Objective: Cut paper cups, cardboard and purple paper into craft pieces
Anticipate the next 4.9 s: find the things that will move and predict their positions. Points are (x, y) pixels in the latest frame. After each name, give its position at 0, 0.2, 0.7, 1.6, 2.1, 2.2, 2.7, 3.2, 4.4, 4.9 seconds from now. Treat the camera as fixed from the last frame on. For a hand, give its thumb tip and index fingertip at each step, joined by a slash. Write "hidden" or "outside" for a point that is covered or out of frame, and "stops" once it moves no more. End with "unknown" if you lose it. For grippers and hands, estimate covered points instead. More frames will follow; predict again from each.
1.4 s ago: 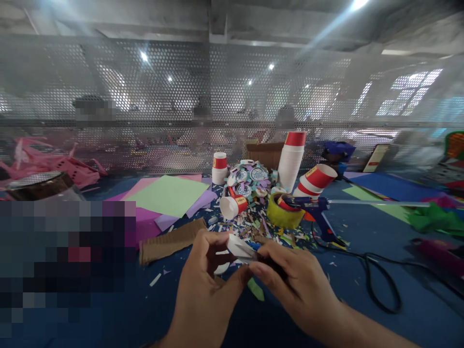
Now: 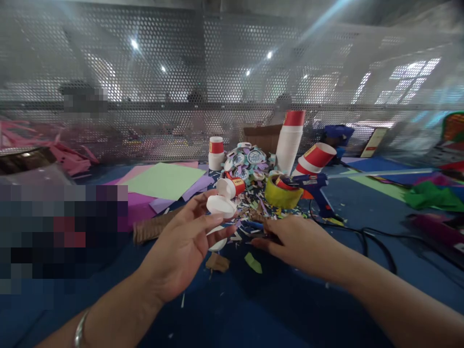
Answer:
white paper cup base: (221, 207) (220, 206) (222, 211) (244, 233) (246, 235) (244, 234) (225, 217) (227, 220) (227, 222) (228, 224)
small dark-handled metal snips: (257, 225) (255, 226) (263, 220) (266, 220) (267, 219) (266, 217) (260, 225) (252, 230) (253, 228) (255, 227)
left hand: (225, 213)/(221, 193) (221, 213)/(216, 191) (228, 218)/(220, 193) (255, 247)/(243, 223) (256, 245)/(249, 218) (254, 249)/(245, 213) (237, 225)/(230, 200) (235, 231)/(234, 205) (233, 233)/(235, 207) (231, 236)/(242, 213)
right hand: (257, 237)/(271, 243) (258, 240)/(270, 243) (248, 223)/(266, 234) (248, 219)/(254, 228) (252, 222)/(256, 224) (252, 222)/(254, 220) (247, 228)/(255, 235) (244, 234)/(257, 246) (247, 228)/(264, 245) (250, 229)/(272, 250)

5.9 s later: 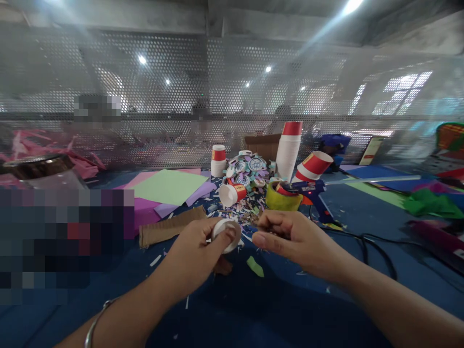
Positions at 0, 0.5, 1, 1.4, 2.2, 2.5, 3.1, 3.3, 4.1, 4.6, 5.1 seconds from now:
white paper cup base: (227, 235) (238, 264) (239, 265) (245, 265) (241, 246) (242, 250) (243, 250) (240, 252) (234, 242) (236, 244) (240, 252)
small dark-handled metal snips: (260, 228) (264, 238) (260, 229) (263, 227) (259, 233) (261, 240) (261, 239) (260, 237) (260, 227) (259, 236) (260, 237)
left hand: (238, 229)/(237, 244) (254, 253)/(246, 268) (262, 259)/(254, 264) (265, 249)/(259, 262) (252, 242)/(247, 255) (254, 247)/(252, 263) (256, 246)/(250, 261) (255, 242)/(246, 260) (247, 237)/(241, 246) (251, 242)/(244, 260) (254, 250)/(245, 264)
right hand: (248, 237)/(265, 244) (246, 242)/(256, 250) (245, 241)/(253, 247) (248, 241)/(259, 245) (251, 246)/(255, 243) (251, 254)/(259, 250) (252, 249)/(266, 257) (252, 244)/(264, 255) (248, 230)/(258, 240) (247, 247)/(258, 250) (249, 248)/(266, 256)

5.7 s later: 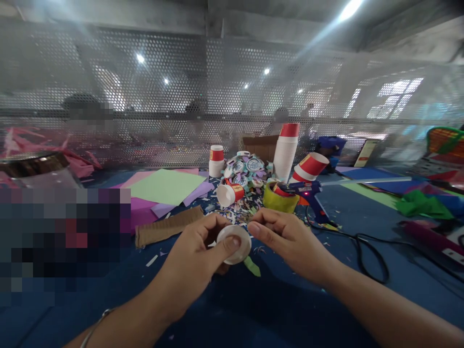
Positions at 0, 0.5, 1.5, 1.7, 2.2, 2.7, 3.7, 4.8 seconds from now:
white paper cup base: (233, 245) (243, 253) (237, 232) (239, 229) (237, 225) (238, 224) (229, 218) (224, 239)
left hand: (247, 234)/(237, 238) (245, 231)/(245, 239) (249, 240)/(241, 213) (246, 232)/(242, 207) (244, 234)/(240, 202) (249, 241)/(239, 207) (245, 227)/(228, 202) (233, 214)/(229, 244)
right hand: (247, 225)/(256, 238) (243, 238)/(253, 240) (249, 234)/(252, 233) (248, 233)/(250, 231) (250, 225)/(253, 227) (248, 227)/(251, 230) (251, 222)/(256, 237) (249, 235)/(262, 242)

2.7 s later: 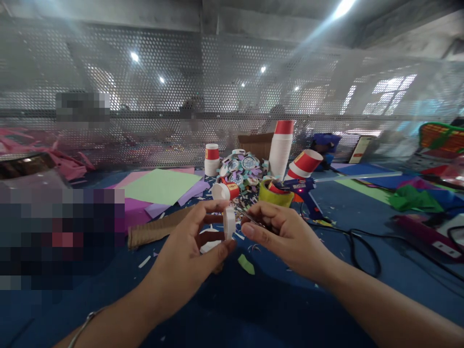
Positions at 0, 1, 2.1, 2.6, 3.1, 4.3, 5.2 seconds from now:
white paper cup base: (229, 223) (220, 217) (215, 239) (213, 240) (216, 235) (214, 237) (223, 246)
small dark-handled metal snips: (254, 220) (251, 223) (253, 229) (250, 229) (252, 227) (252, 227) (254, 230)
left hand: (240, 240)/(231, 206) (235, 226)/(220, 201) (223, 213)/(220, 244) (227, 213)/(220, 245) (220, 209)/(223, 229) (217, 212)/(222, 234) (222, 212)/(238, 251)
right hand: (239, 226)/(242, 229) (241, 221)/(248, 236) (241, 234)/(254, 240) (241, 235)/(257, 246) (242, 230)/(257, 242) (241, 233)/(249, 241) (243, 234)/(252, 245)

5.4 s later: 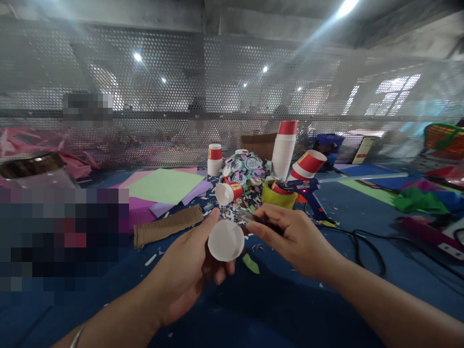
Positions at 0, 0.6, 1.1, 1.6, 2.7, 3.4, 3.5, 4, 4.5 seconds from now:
white paper cup base: (226, 241) (238, 261) (241, 242) (240, 232) (230, 227) (221, 227) (221, 227) (223, 230) (217, 224)
small dark-handled metal snips: (261, 222) (256, 232) (266, 217) (265, 220) (263, 219) (253, 226) (253, 225) (254, 227) (252, 230)
left hand: (224, 210)/(241, 241) (232, 216)/(247, 254) (243, 229)/(240, 236) (246, 233)/(238, 228) (246, 250)/(234, 212) (225, 236)/(223, 210) (224, 237)/(223, 212) (226, 237)/(225, 216) (232, 237)/(219, 213)
right hand: (248, 224)/(258, 235) (236, 241)/(248, 243) (245, 221)/(250, 228) (246, 222)/(250, 229) (249, 220)/(249, 227) (242, 227)/(252, 239) (242, 228)/(253, 240) (245, 231)/(251, 244) (243, 233)/(254, 246)

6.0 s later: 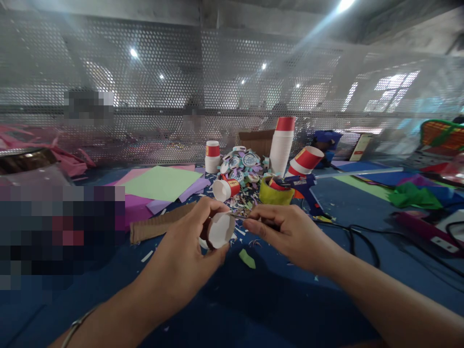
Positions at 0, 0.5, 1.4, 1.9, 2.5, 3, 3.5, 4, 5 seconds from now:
white paper cup base: (220, 230) (215, 219) (216, 224) (213, 222) (215, 226) (230, 247) (227, 250) (225, 247) (227, 232)
left hand: (225, 242)/(228, 218) (226, 233)/(219, 206) (226, 233)/(219, 210) (233, 238)/(215, 208) (236, 235)/(214, 214) (246, 238)/(235, 231) (239, 245)/(234, 233) (230, 233)/(228, 229) (231, 222)/(226, 219)
right hand: (244, 222)/(257, 237) (243, 221)/(253, 234) (241, 227)/(253, 241) (241, 230)/(253, 245) (238, 221)/(250, 230) (231, 226)/(246, 237) (233, 231)/(243, 237) (233, 226)/(240, 235) (241, 222)/(244, 227)

